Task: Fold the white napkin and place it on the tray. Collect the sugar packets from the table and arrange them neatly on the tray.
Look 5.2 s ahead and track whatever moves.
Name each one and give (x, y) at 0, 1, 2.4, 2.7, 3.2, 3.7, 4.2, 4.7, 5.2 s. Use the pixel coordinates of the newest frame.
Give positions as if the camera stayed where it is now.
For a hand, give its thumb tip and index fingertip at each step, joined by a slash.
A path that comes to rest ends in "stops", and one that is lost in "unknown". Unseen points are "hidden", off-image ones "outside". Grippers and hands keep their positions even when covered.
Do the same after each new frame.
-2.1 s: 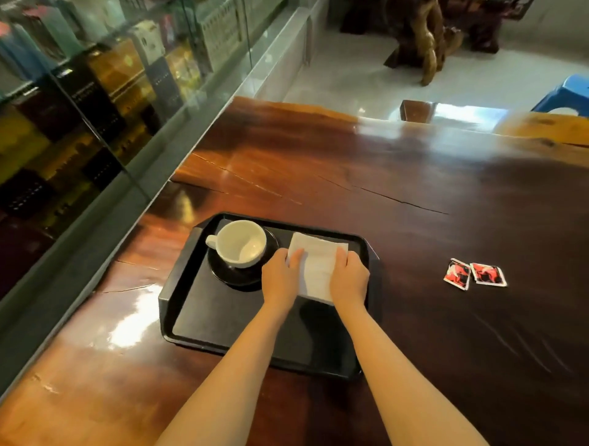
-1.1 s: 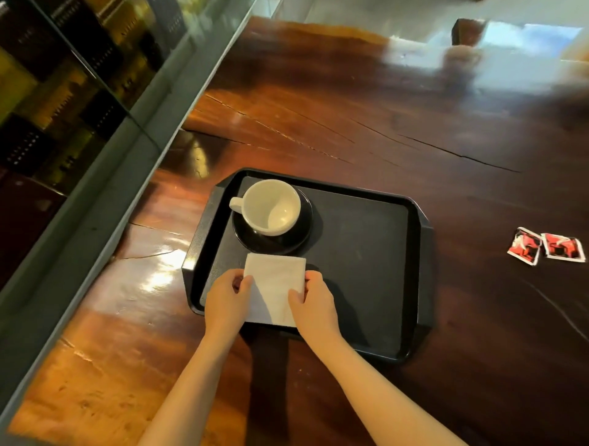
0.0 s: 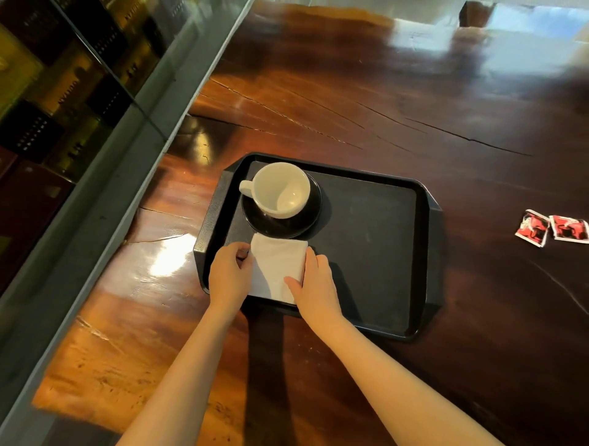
red and black sugar packet: (533, 228) (533, 228) (570, 259) (583, 268) outside outside outside hidden hidden
red and black sugar packet: (571, 229) (571, 229) (572, 255) (587, 267) outside outside outside hidden hidden
red and black sugar packet: hidden outside outside outside outside outside outside (559, 306) (430, 274)
left hand: (248, 252)/(248, 244) (547, 268)/(537, 259) (566, 250)/(571, 245) (577, 266)/outside outside outside outside (553, 299)/(551, 286) (422, 274)/(424, 248)
right hand: (286, 269)/(307, 242) outside (574, 247)/(575, 243) outside outside outside outside (574, 292)/(555, 278) (451, 259)/(441, 246)

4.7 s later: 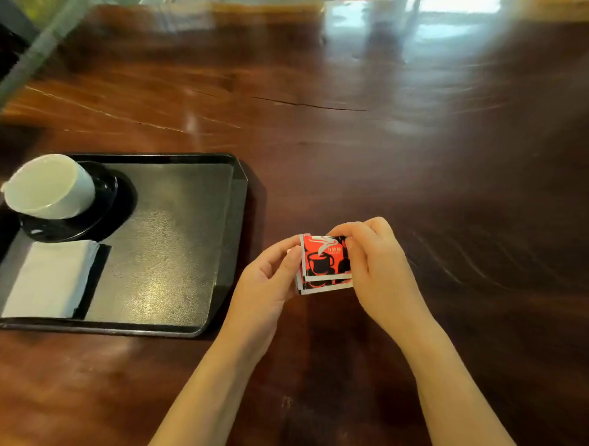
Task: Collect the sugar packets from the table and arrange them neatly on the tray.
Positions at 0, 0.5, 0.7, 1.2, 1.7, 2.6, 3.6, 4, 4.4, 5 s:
red and black sugar packet: hidden hidden hidden hidden hidden (122, 243) (142, 251) (147, 252) (147, 251) (142, 249)
red and black sugar packet: hidden hidden hidden hidden hidden (133, 232) (146, 226) stops
red and black sugar packet: (326, 257) (184, 249) (155, 247) (159, 221) (157, 220) (154, 228) (165, 214) (174, 200) (169, 199) (164, 202)
left hand: (303, 249)/(314, 235) (176, 250)/(173, 219) (142, 250)/(138, 219) (149, 224)/(131, 197) (154, 219)/(131, 197) (148, 254)/(159, 252) (171, 280)/(163, 250) (180, 283)/(168, 248) (179, 282)/(165, 244) (182, 268)/(153, 238)
right hand: (344, 238)/(332, 227) (197, 225)/(198, 213) (153, 227)/(156, 219) (166, 204)/(168, 196) (158, 203)/(151, 195) (148, 227)/(133, 211) (159, 214)/(153, 196) (170, 195)/(162, 181) (164, 203)/(159, 180) (163, 209)/(159, 186)

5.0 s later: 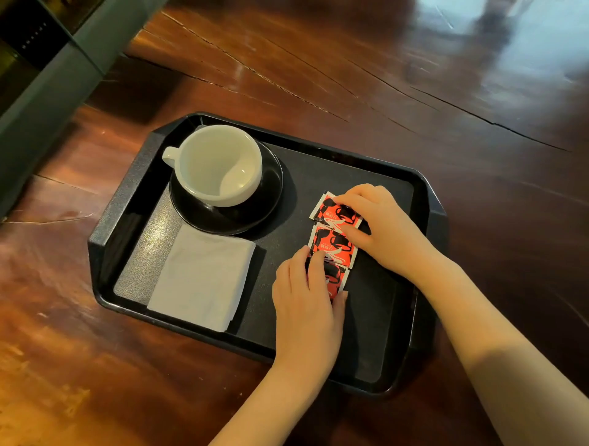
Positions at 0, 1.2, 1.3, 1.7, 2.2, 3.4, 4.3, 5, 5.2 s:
red and black sugar packet: (337, 213) (337, 224) (338, 224) (340, 225) (340, 225) (333, 222) (342, 224) stops
left hand: (343, 298)/(320, 255) (341, 291)/(315, 240) (341, 290)/(316, 241) (343, 287)/(319, 240) (338, 285)/(312, 233) (316, 257)/(312, 209) (325, 248)/(322, 203) (325, 294)/(302, 245) (323, 287)/(298, 241)
right hand: (336, 223)/(331, 190) (340, 239)/(331, 208) (341, 239)/(333, 208) (344, 240)/(335, 209) (353, 246)/(356, 215) (353, 231)/(361, 204) (354, 251)/(370, 223) (343, 275)/(363, 248) (339, 268)/(360, 242)

